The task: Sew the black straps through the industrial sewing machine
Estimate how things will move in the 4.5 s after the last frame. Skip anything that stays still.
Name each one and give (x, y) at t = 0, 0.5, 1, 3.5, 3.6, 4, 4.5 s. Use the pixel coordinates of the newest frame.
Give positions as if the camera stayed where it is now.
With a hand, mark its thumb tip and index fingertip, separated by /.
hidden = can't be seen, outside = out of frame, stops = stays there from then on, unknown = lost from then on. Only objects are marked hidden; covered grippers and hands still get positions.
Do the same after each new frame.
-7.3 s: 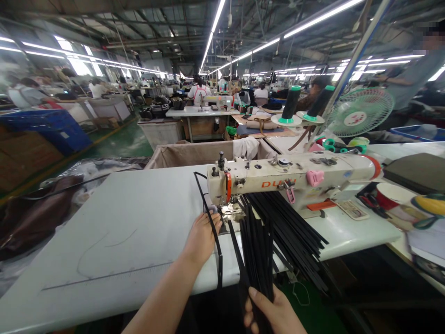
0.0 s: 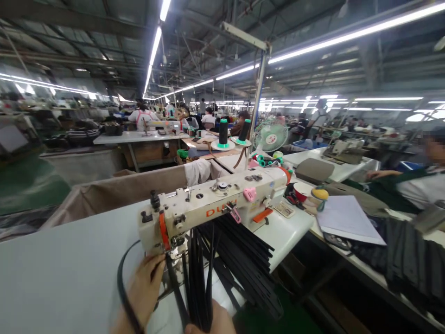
small bunch of black straps: (198, 283) (202, 287) (206, 291) (197, 290) (197, 290) (198, 293) (205, 307)
long black strap: (123, 293) (157, 291) (160, 306) hidden (148, 301) (161, 309) (162, 306)
left hand: (161, 261)/(165, 259) (163, 279)/(167, 264) (166, 276)/(169, 263) unknown

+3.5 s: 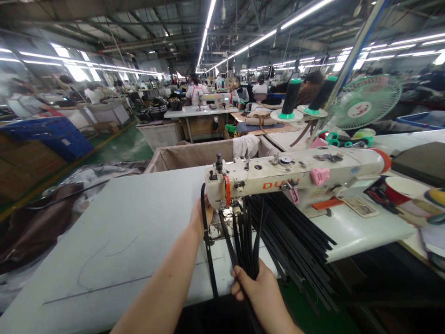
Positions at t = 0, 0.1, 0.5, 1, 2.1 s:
small bunch of black straps: (247, 248) (247, 248) (249, 250) (254, 263) (256, 259)
long black strap: hidden (207, 239) (217, 248) (218, 247) (212, 246)
right hand: (233, 262)/(239, 268) (234, 263)/(239, 268) (235, 263)/(242, 271) (245, 287)/(248, 286) (244, 279)/(249, 288)

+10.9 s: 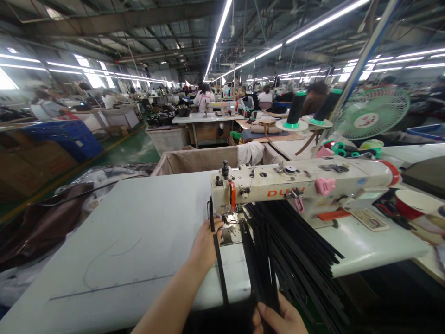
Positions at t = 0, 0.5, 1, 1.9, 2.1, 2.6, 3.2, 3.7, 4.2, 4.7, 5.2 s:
small bunch of black straps: hidden hidden (255, 265) (254, 262) (254, 262) (273, 255) (276, 233) hidden hidden hidden hidden
large pile of black straps: (301, 249) (301, 249) (301, 249) (301, 249) (301, 249) (301, 249) (301, 249) (285, 237) (289, 249) (286, 240) (283, 237)
left hand: (219, 227)/(224, 225) (220, 207)/(221, 204) (221, 205)/(222, 202) (218, 203)/(220, 202) (216, 213)/(221, 212) (224, 234)/(226, 225) stops

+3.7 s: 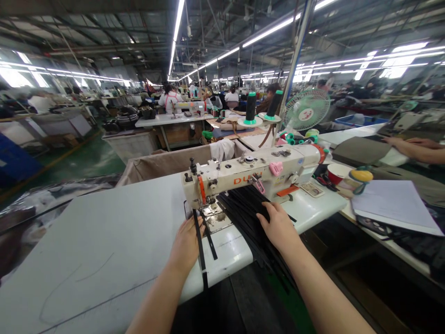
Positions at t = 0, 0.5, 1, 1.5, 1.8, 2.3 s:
large pile of black straps: (252, 215) (258, 225) (255, 219) (254, 217) stops
right hand: (259, 212)/(260, 203) (337, 262)/(323, 262) (293, 232)/(281, 227) (308, 263)/(306, 252) (292, 243)/(299, 232) (296, 222)/(305, 218)

